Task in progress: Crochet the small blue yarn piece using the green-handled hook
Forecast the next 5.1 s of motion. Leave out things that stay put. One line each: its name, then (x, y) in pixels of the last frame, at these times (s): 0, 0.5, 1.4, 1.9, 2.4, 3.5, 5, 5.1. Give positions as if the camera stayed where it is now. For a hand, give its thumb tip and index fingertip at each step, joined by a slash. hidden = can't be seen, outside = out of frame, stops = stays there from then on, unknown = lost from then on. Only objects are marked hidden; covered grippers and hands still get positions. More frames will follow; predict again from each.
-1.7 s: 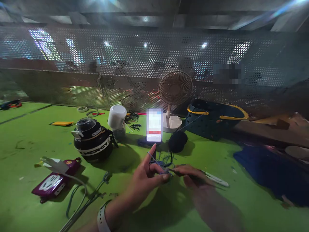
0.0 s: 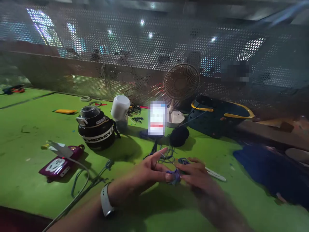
green-handled crochet hook: (193, 181) (199, 171) (200, 169) (201, 171) (183, 175) (192, 166) (191, 178) (192, 178)
small blue crocheted yarn piece: (175, 177) (169, 172) (167, 172) (165, 171) (163, 162) (167, 169) (171, 169) (171, 168)
left hand: (173, 178)/(167, 149) (167, 172)/(168, 146) (167, 172)/(167, 148) (167, 171)/(166, 148) (167, 164)/(155, 142) (168, 170)/(167, 147) (172, 170)/(165, 146) (172, 169)/(164, 146)
right hand: (187, 182)/(180, 178) (197, 167)/(189, 171) (196, 163)/(192, 173) (192, 165)/(185, 174) (175, 178)/(165, 177) (190, 165)/(184, 165) (185, 177)/(176, 172) (187, 177)/(177, 171)

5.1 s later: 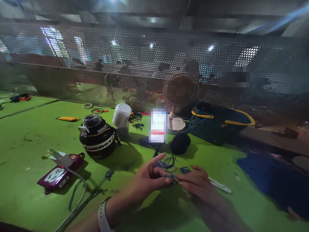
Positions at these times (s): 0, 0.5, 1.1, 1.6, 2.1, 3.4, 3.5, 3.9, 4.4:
green-handled crochet hook: (194, 191) (204, 192) (209, 189) (188, 175) (190, 175) (186, 183) (188, 181) (192, 178) (195, 178)
small blue crocheted yarn piece: (172, 180) (169, 174) (169, 175) (170, 177) (172, 176) (174, 195) (173, 195) (172, 196) (169, 191)
left hand: (173, 181)/(165, 155) (171, 174)/(164, 152) (172, 174)/(165, 154) (174, 179)/(169, 156) (173, 176)/(165, 153) (173, 197)/(173, 165) (173, 197)/(173, 166) (172, 196)/(174, 166) (168, 191)/(174, 180)
right hand: (189, 190)/(179, 183) (194, 189)/(182, 183) (188, 182)/(183, 181) (188, 168)/(185, 169) (186, 172)/(180, 171) (187, 170)/(185, 178) (189, 170)/(187, 177) (192, 169)/(191, 174) (190, 170)/(187, 177)

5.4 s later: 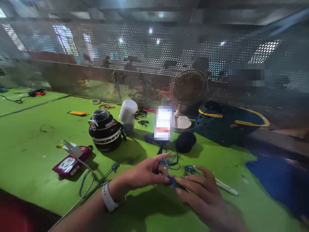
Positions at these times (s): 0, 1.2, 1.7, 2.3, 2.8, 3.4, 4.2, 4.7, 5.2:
green-handled crochet hook: (192, 195) (193, 173) (202, 183) (189, 194) (201, 190) (208, 192) (202, 184) (206, 181) (209, 182)
small blue crocheted yarn piece: (173, 182) (178, 180) (177, 176) (174, 174) (172, 175) (173, 172) (176, 172) (173, 172) (172, 172)
left hand: (174, 182)/(173, 154) (178, 183)/(179, 160) (181, 180)/(178, 161) (179, 175)/(173, 153) (174, 176)/(173, 154) (176, 171)/(173, 153) (177, 172)/(171, 152) (175, 171)/(169, 152) (175, 171)/(169, 151)
right hand: (184, 192)/(177, 191) (194, 172)/(183, 170) (190, 180)/(183, 174) (183, 183)/(174, 181) (195, 190)/(187, 186) (192, 186)/(184, 182) (184, 175)/(178, 175) (192, 171)/(187, 166) (196, 178)/(190, 177)

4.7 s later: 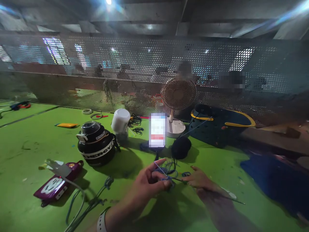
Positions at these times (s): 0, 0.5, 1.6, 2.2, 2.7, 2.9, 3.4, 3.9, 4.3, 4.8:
green-handled crochet hook: (204, 189) (207, 190) (211, 198) (209, 192) (208, 194) (210, 194) (214, 192) (212, 190) (208, 187) (200, 181)
left hand: (172, 182)/(165, 160) (171, 181)/(165, 159) (173, 182)/(166, 160) (174, 185)/(167, 161) (173, 185)/(160, 155) (172, 184)/(162, 156) (174, 185)/(164, 157) (174, 185)/(165, 158) (174, 187)/(166, 159) (175, 186)/(167, 159)
right hand: (189, 179)/(184, 174) (194, 187)/(187, 187) (198, 194)/(190, 192) (199, 191)/(192, 189) (195, 191)/(190, 190) (201, 192)/(193, 190) (199, 190)/(196, 188) (201, 188)/(196, 187) (203, 184)/(197, 184) (198, 175)/(195, 177)

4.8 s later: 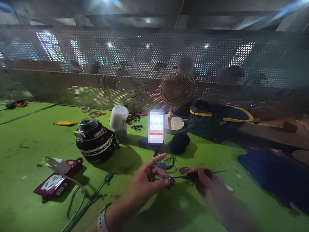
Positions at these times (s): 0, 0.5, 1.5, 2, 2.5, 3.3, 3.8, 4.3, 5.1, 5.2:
green-handled crochet hook: (198, 175) (191, 173) (186, 177) (198, 190) (197, 185) (197, 191) (199, 184) (199, 186) (198, 188) (200, 186)
small blue crocheted yarn piece: (170, 182) (169, 177) (173, 181) (173, 183) (173, 181) (173, 179) (174, 179) (173, 179) (176, 183) (177, 185)
left hand: (173, 181)/(165, 155) (171, 176)/(164, 155) (175, 180)/(168, 159) (176, 184)/(168, 160) (174, 180)/(168, 160) (174, 177)/(167, 160) (174, 180)/(164, 157) (174, 180)/(165, 158) (176, 184)/(170, 161) (176, 185)/(170, 161)
right hand: (196, 169)/(192, 171) (192, 167)/(189, 169) (189, 170)/(183, 172) (185, 187)/(176, 182) (187, 182)/(182, 179) (187, 186)/(178, 183) (188, 180)/(182, 177) unknown

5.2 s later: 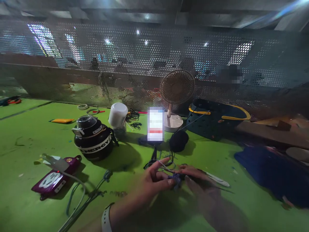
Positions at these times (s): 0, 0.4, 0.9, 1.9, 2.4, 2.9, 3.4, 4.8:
green-handled crochet hook: (199, 181) (194, 184) (196, 175) (192, 174) (183, 191) (189, 188) (195, 176) (191, 183)
small blue crocheted yarn piece: (177, 180) (175, 181) (171, 180) (170, 190) (167, 174) (169, 181) (166, 185) (169, 175)
left hand: (175, 181)/(169, 158) (176, 182)/(170, 157) (171, 180)/(172, 160) (172, 191)/(178, 167) (171, 174)/(165, 152) (170, 183)/(171, 158) (168, 183)/(173, 165) (172, 175)/(154, 147)
right hand: (185, 178)/(178, 171) (183, 190)/(175, 182) (190, 176)/(187, 171) (188, 172)/(185, 169) (180, 189)/(168, 184) (182, 189)/(170, 188) (189, 173)/(186, 169) (180, 180)/(172, 175)

